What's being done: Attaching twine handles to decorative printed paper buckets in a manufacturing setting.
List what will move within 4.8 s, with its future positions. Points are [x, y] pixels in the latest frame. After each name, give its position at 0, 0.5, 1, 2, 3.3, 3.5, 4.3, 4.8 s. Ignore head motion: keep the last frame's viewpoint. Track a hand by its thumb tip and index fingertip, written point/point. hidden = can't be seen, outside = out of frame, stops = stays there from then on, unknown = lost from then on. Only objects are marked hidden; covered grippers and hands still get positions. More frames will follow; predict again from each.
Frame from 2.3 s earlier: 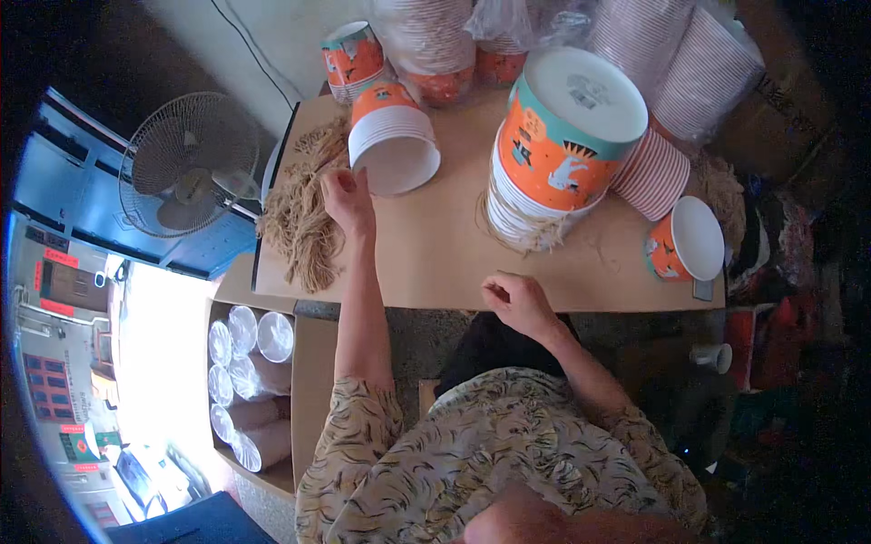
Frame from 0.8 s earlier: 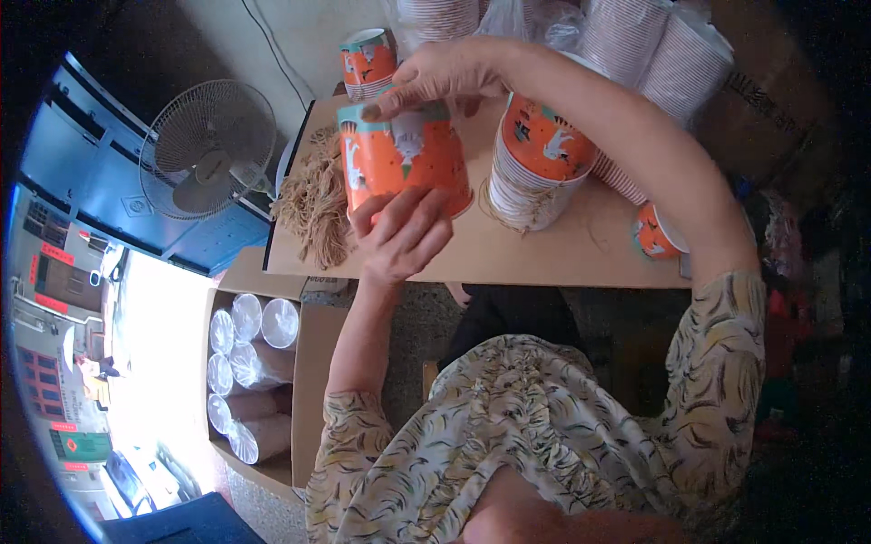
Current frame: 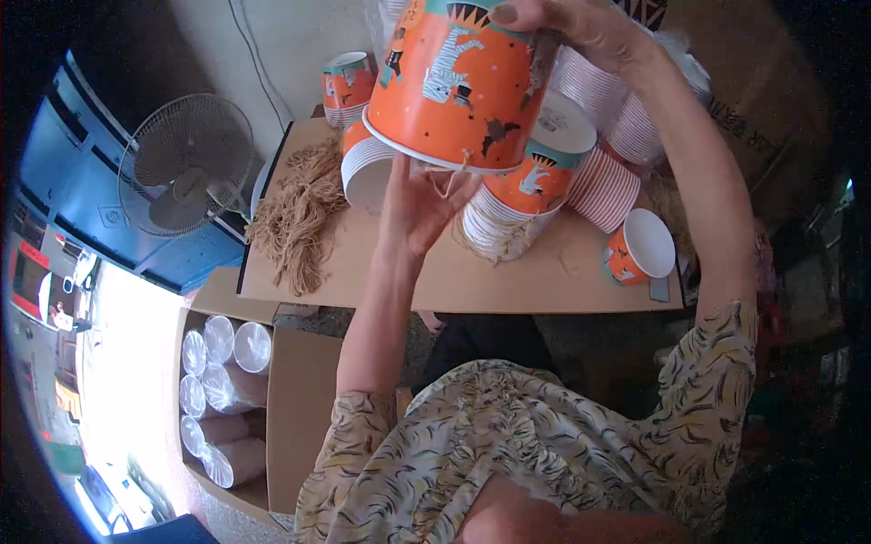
orange printed paper bucket: [456, 84] [520, 93] [555, 87] [570, 100] [536, 153] [535, 153] [540, 152] [533, 151]
left hand: [402, 144]/[442, 141] [403, 92]/[408, 107] [460, 86]/[492, 85] [485, 80]/[490, 68] [491, 129]/[489, 119] [496, 134]/[487, 122] [465, 162]/[469, 161] [377, 208]/[371, 209]
right hand: [504, 15]/[456, 10] [569, 58]/outside [598, 65]/outside [611, 88]/[599, 17] [568, 162]/[541, 74] [566, 163]/[542, 82] [564, 179]/[541, 96] [541, 212]/[541, 173]

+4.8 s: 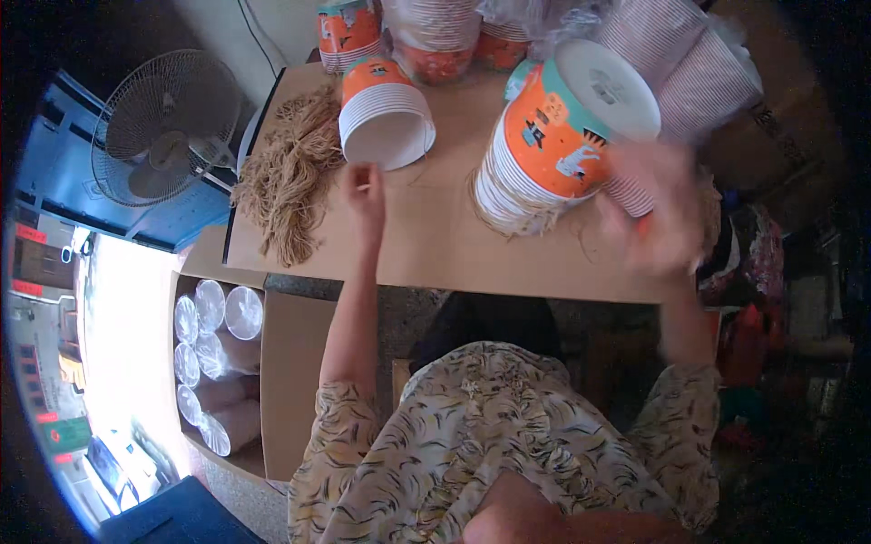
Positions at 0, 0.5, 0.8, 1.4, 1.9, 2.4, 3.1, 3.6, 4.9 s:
orange printed paper bucket: [388, 139] [399, 134] [394, 150] [410, 186] [356, 184] [470, 64] [558, 65] [605, 82] [636, 110]
left hand: [384, 161]/[377, 162] [360, 146]/[351, 150] [359, 157]/[349, 162] [380, 219]/[363, 176] [290, 214]/[321, 176] [518, 140]/[320, 8] [422, 91]/[494, 104] [362, 22]/[418, 12] [570, 56]/[586, 57]
right hand: [591, 209]/[605, 165] [440, 144]/[450, 119] [434, 147]/[447, 137] [462, 201]/[462, 179] [469, 185]/[445, 127] [410, 37]/outside unknown

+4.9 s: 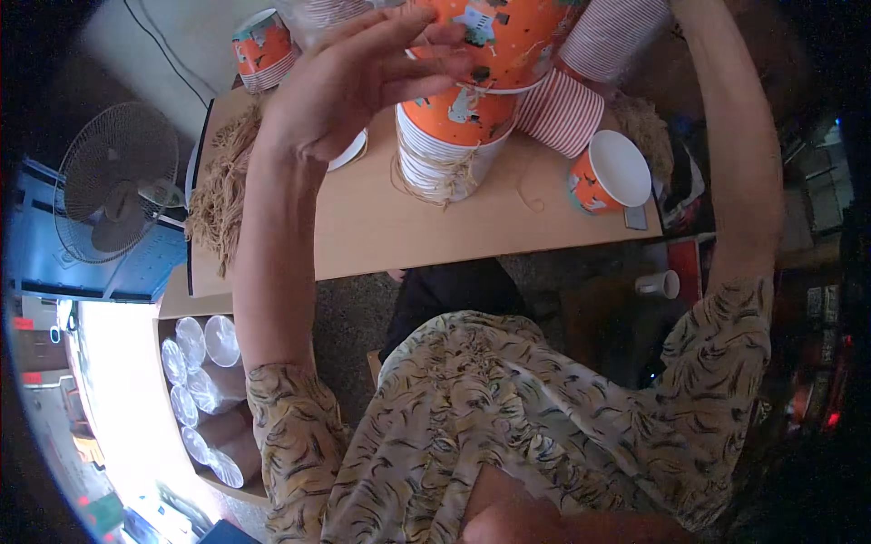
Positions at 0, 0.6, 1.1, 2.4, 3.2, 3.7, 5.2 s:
orange printed paper bucket: [497, 41] [475, 70] [471, 72] [470, 74] [473, 72] [472, 70] [464, 73]
left hand: [401, 14]/[436, 10] [430, 134]/[440, 137] [441, 160]/[452, 158] [450, 94]/[420, 35] [477, 69]/[451, 36] [466, 167]/[465, 149] [420, 139]/[402, 122]
right hand: outside [484, 51]/outside [488, 70]/outside [477, 169]/[490, 159] [490, 165]/[493, 167] [492, 169]/[493, 172] [499, 126]/[514, 76]

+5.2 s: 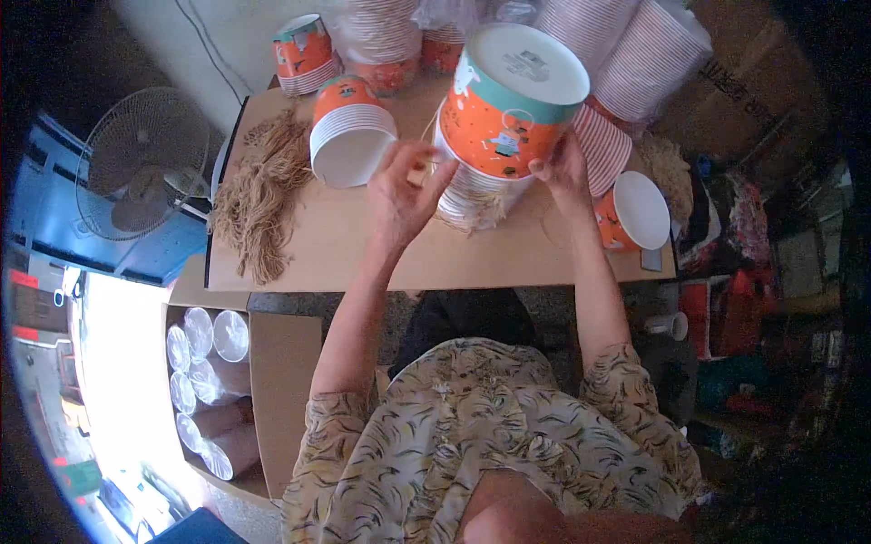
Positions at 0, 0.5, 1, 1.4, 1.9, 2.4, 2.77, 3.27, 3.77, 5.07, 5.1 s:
orange printed paper bucket: [351, 156] [351, 156] [351, 155] [344, 162] [346, 168] [346, 221] [304, 141] [327, 59] [399, 56] [524, 25] [523, 24]
left hand: [455, 167]/[438, 148] [418, 148]/[408, 132] [322, 159]/[310, 163] [311, 169]/[303, 174] [321, 179]/[312, 182] [287, 228]/[340, 218] [281, 177]/[254, 148] [275, 48]/[177, 30] [236, 61]/[365, 44] [408, 11]/[438, 16] [413, 17]/[449, 23]
right hand: [533, 163]/[549, 112] [528, 174]/[556, 141] [393, 172]/[394, 142] [386, 149]/[392, 142] [386, 159]/[393, 147] [400, 209]/[400, 197] [330, 152]/[326, 68] outside unknown

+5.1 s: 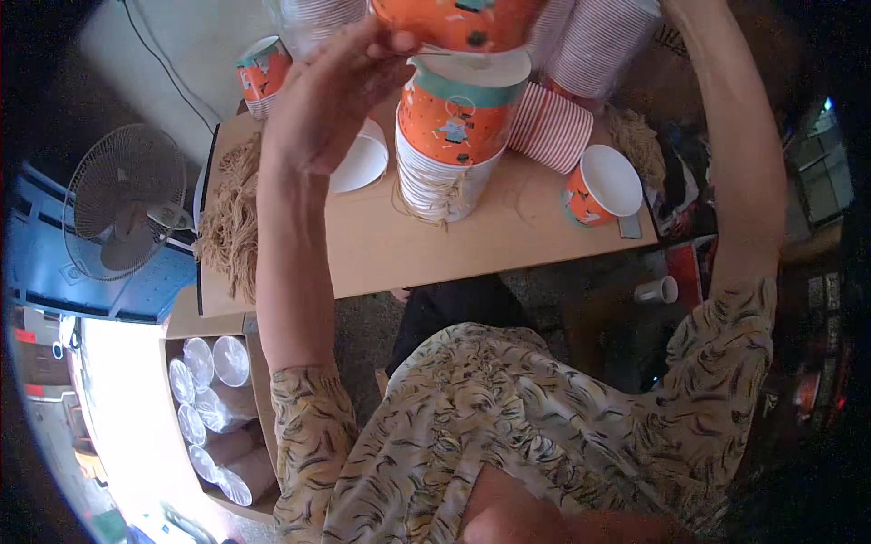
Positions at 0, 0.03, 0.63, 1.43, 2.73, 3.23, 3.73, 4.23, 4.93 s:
orange printed paper bucket: [460, 20] [457, 19] [454, 21] [459, 36] [468, 57] [462, 83] [455, 98] [456, 103] [467, 98]
left hand: [354, 24]/[383, 25] [358, 30]/[393, 29] [433, 78]/[442, 70] [423, 65]/[413, 52] [400, 82]/[419, 88] [420, 107]/[434, 118] [423, 128]/[435, 134] [414, 135]/[426, 140] [425, 175]/[425, 162]
right hand: outside outside outside outside outside [460, 39]/outside [449, 70]/[474, 3] [453, 85]/[477, 20] [465, 181]/[481, 179]

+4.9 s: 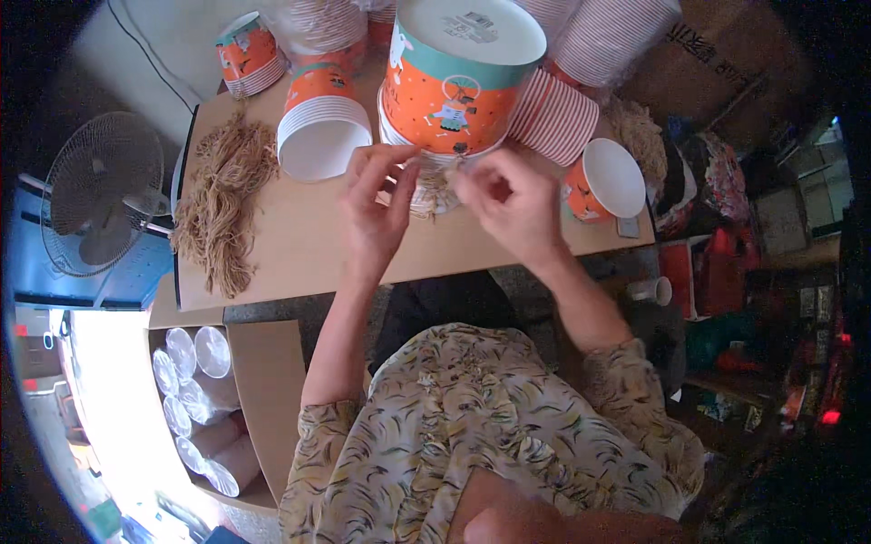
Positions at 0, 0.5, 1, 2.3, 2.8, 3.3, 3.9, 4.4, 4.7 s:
orange printed paper bucket: [460, 82] [456, 75] [458, 73] [457, 72] [436, 68] stops
orange printed paper bucket: [323, 148] [323, 148] [323, 148] [323, 148] [323, 148] [322, 150] [314, 169] [287, 232] [235, 250]
left hand: [410, 167]/[410, 153] [431, 167]/[430, 154] [449, 177]/[450, 163] [452, 184]/[468, 160] [364, 187]/[367, 169] [286, 152]/[278, 155] [281, 181]/[275, 175] [283, 260]/[286, 241] [324, 273]/[331, 279]
right hand: [454, 177]/[473, 174] [467, 184]/[468, 184] [465, 190]/[464, 189] [467, 188]/[469, 196] [422, 260]/[427, 257] [385, 255]/[387, 252] [362, 199]/[363, 159] [318, 219]/[335, 157] [239, 229]/[263, 148]

